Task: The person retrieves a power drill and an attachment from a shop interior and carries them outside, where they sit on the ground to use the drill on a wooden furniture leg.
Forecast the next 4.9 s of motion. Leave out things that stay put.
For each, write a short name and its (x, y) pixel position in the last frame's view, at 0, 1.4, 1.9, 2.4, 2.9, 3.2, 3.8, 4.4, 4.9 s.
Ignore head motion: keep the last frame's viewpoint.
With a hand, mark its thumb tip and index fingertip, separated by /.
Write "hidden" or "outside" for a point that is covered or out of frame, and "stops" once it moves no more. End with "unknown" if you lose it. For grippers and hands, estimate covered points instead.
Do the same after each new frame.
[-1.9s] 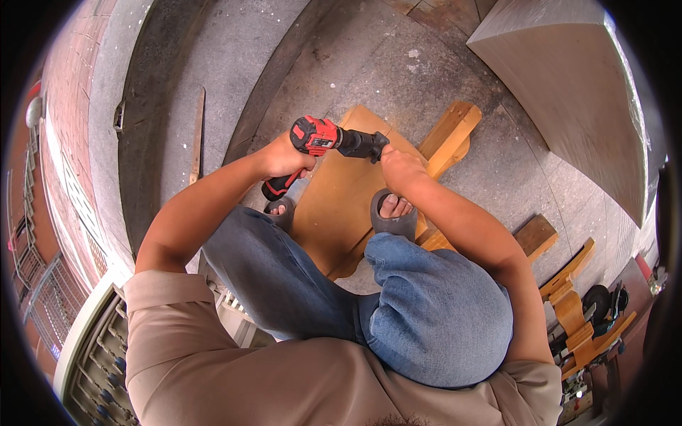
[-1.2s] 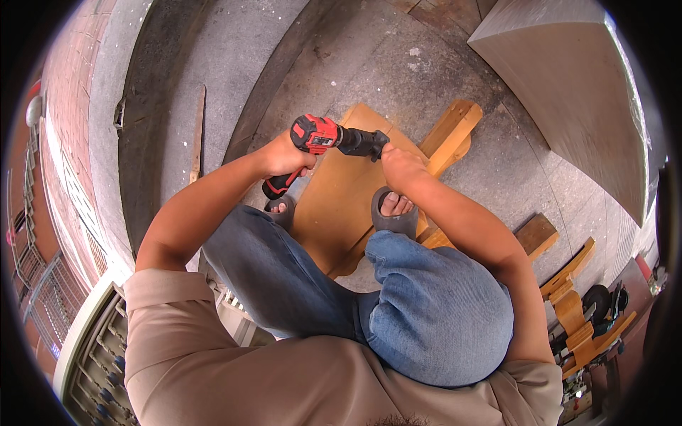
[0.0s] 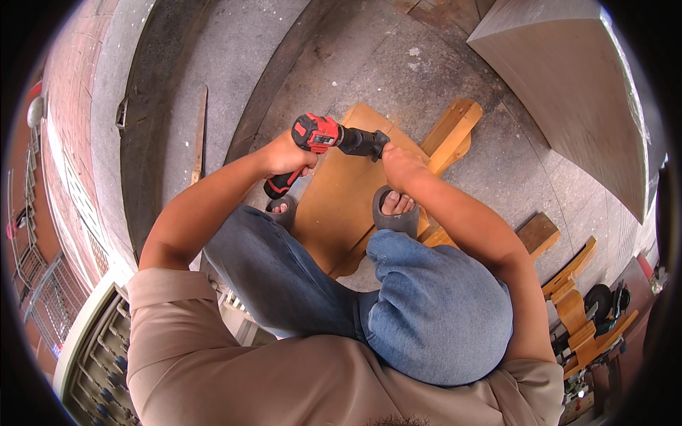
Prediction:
right hand: (396, 171)/(394, 157) (394, 169)/(393, 158) (392, 163)/(394, 157) (399, 157)/(399, 150) (397, 169)/(395, 157) stops

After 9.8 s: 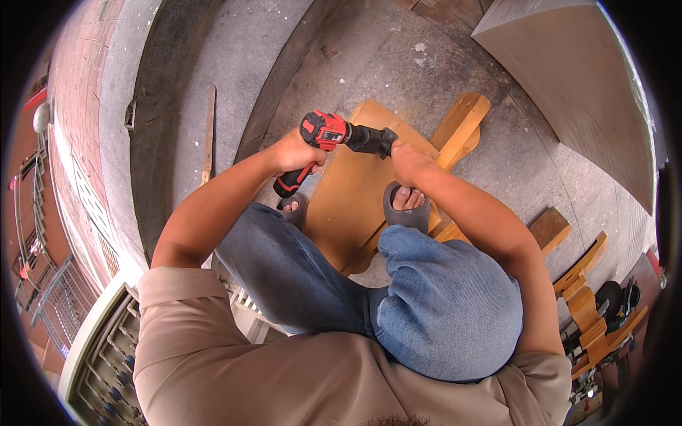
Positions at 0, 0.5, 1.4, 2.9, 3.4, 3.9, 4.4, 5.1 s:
left hand: (322, 160)/(324, 153) (322, 161)/(324, 153) (330, 151)/(333, 141) (324, 164)/(327, 154) stops
right hand: (404, 168)/(402, 154) (404, 168)/(402, 154) (411, 155)/(409, 143) (404, 168)/(401, 153) stops

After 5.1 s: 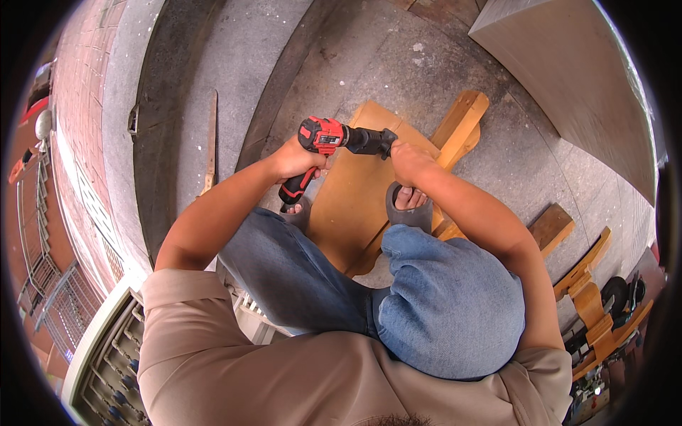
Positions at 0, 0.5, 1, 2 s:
red and black cordless drill with attachment: (336, 136) (342, 127) (343, 120) (300, 101)
left hand: (326, 165)/(330, 155) (331, 156)/(334, 147) (331, 149)/(335, 139) (298, 140)/(305, 120)
right hand: (405, 167)/(402, 154) (409, 160)/(408, 148) (411, 151)/(410, 141) (415, 110)/(420, 99)

